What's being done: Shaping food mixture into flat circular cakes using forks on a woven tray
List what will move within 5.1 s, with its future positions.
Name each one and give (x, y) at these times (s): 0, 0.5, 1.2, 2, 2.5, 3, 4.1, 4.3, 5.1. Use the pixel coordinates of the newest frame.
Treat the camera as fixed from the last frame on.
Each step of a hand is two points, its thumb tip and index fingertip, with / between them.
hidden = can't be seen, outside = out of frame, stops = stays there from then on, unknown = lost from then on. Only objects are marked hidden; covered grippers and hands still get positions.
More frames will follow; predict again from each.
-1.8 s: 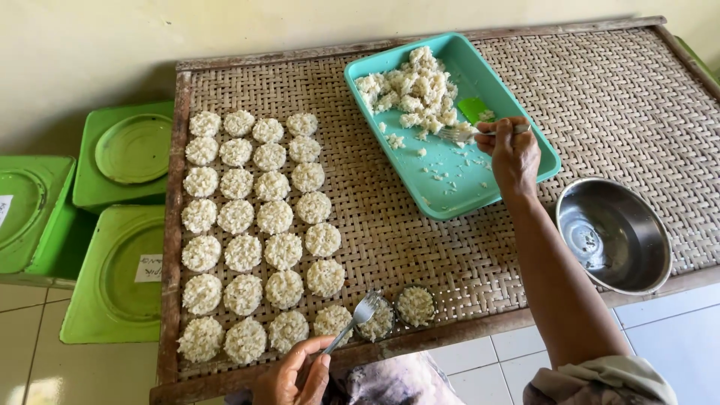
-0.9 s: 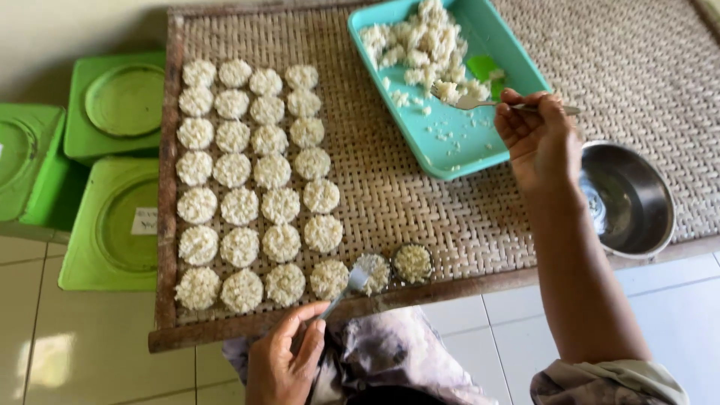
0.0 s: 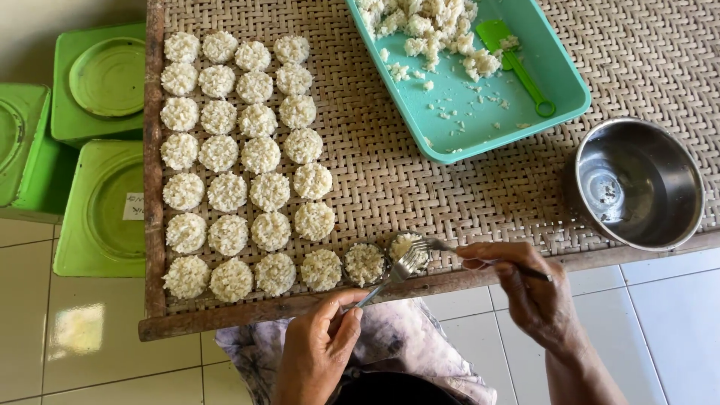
silver metal fork: (382, 286) (367, 293) (372, 298) (373, 298) (362, 291) (360, 302) (358, 291) stops
silver metal fork: (472, 254) (492, 262) (469, 256) (491, 269) (477, 268) (457, 275) (479, 261) (463, 258) (469, 256)
left hand: (360, 318)/(365, 299) (344, 326)/(348, 308) (347, 333)/(354, 316) (349, 330)/(355, 314) (343, 324)/(346, 306) (338, 334)/(344, 317) (338, 324)/(343, 304) (337, 320)/(340, 298) (338, 320)/(339, 298)
right hand: (497, 265)/(482, 256) (524, 268)/(509, 257) (493, 263)/(482, 249) (512, 278)/(499, 267) (501, 278)/(490, 267) (478, 288)/(468, 278) (498, 273)/(488, 264) (478, 267)/(469, 257) (488, 263)/(479, 253)

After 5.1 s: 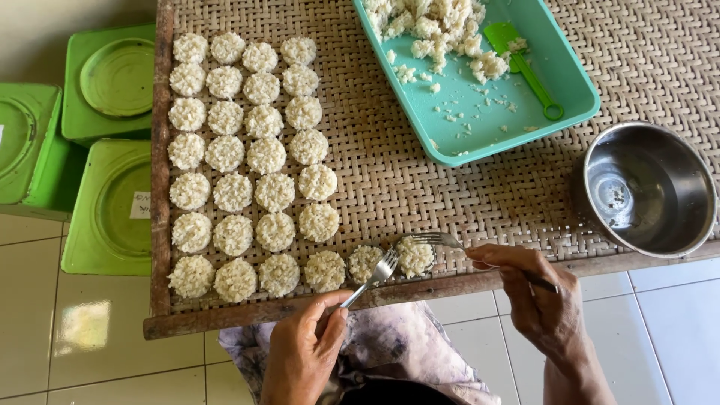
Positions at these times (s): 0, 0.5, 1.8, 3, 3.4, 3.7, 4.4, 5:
silver metal fork: (364, 287) (360, 286) (371, 296) (366, 274) (368, 273) (365, 275) (362, 277) (337, 273)
silver metal fork: (480, 256) (493, 281) (501, 271) (558, 131) (485, 27) (463, 25) (453, 27) (480, 51)
left hand: (346, 317)/(348, 294) (339, 320)/(345, 299) (348, 326)/(353, 309) (341, 308)/(347, 289) (344, 309)/(350, 289) (341, 308)/(347, 288) (339, 310)/(345, 292) (315, 310)/(317, 286)
right hand: (499, 264)/(491, 254) (510, 291)/(498, 282) (525, 281)/(512, 272) (593, 120)/(601, 95) (507, 11)/(492, 27) (473, 5)/(469, 22) outside/(463, 14) (523, 21)/(499, 34)

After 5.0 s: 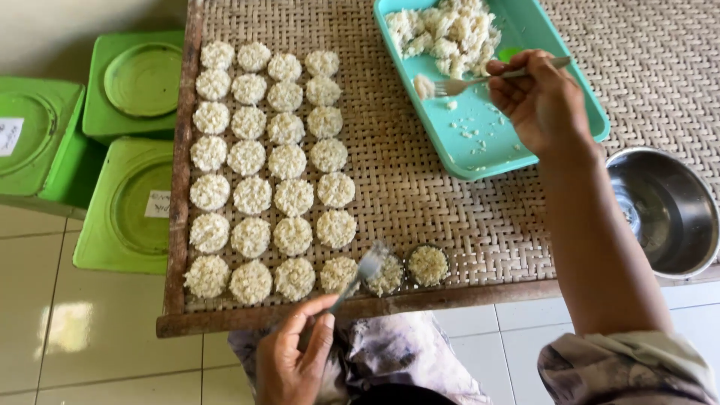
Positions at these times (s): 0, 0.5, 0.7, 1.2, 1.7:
silver metal fork: (352, 285) (346, 304) (358, 308) (338, 303) (348, 316)
silver metal fork: (497, 77) (439, 259) (437, 271) (468, 262) (451, 260)
left hand: (330, 321)/(332, 297) (323, 347)/(327, 325) (333, 346)/(338, 326) (318, 345)/(321, 323) (324, 354)/(327, 333)
right hand: (539, 51)/(517, 62) (453, 259)/(433, 260) (449, 279)/(429, 271) (495, 268)/(479, 261) (475, 258)/(460, 251)

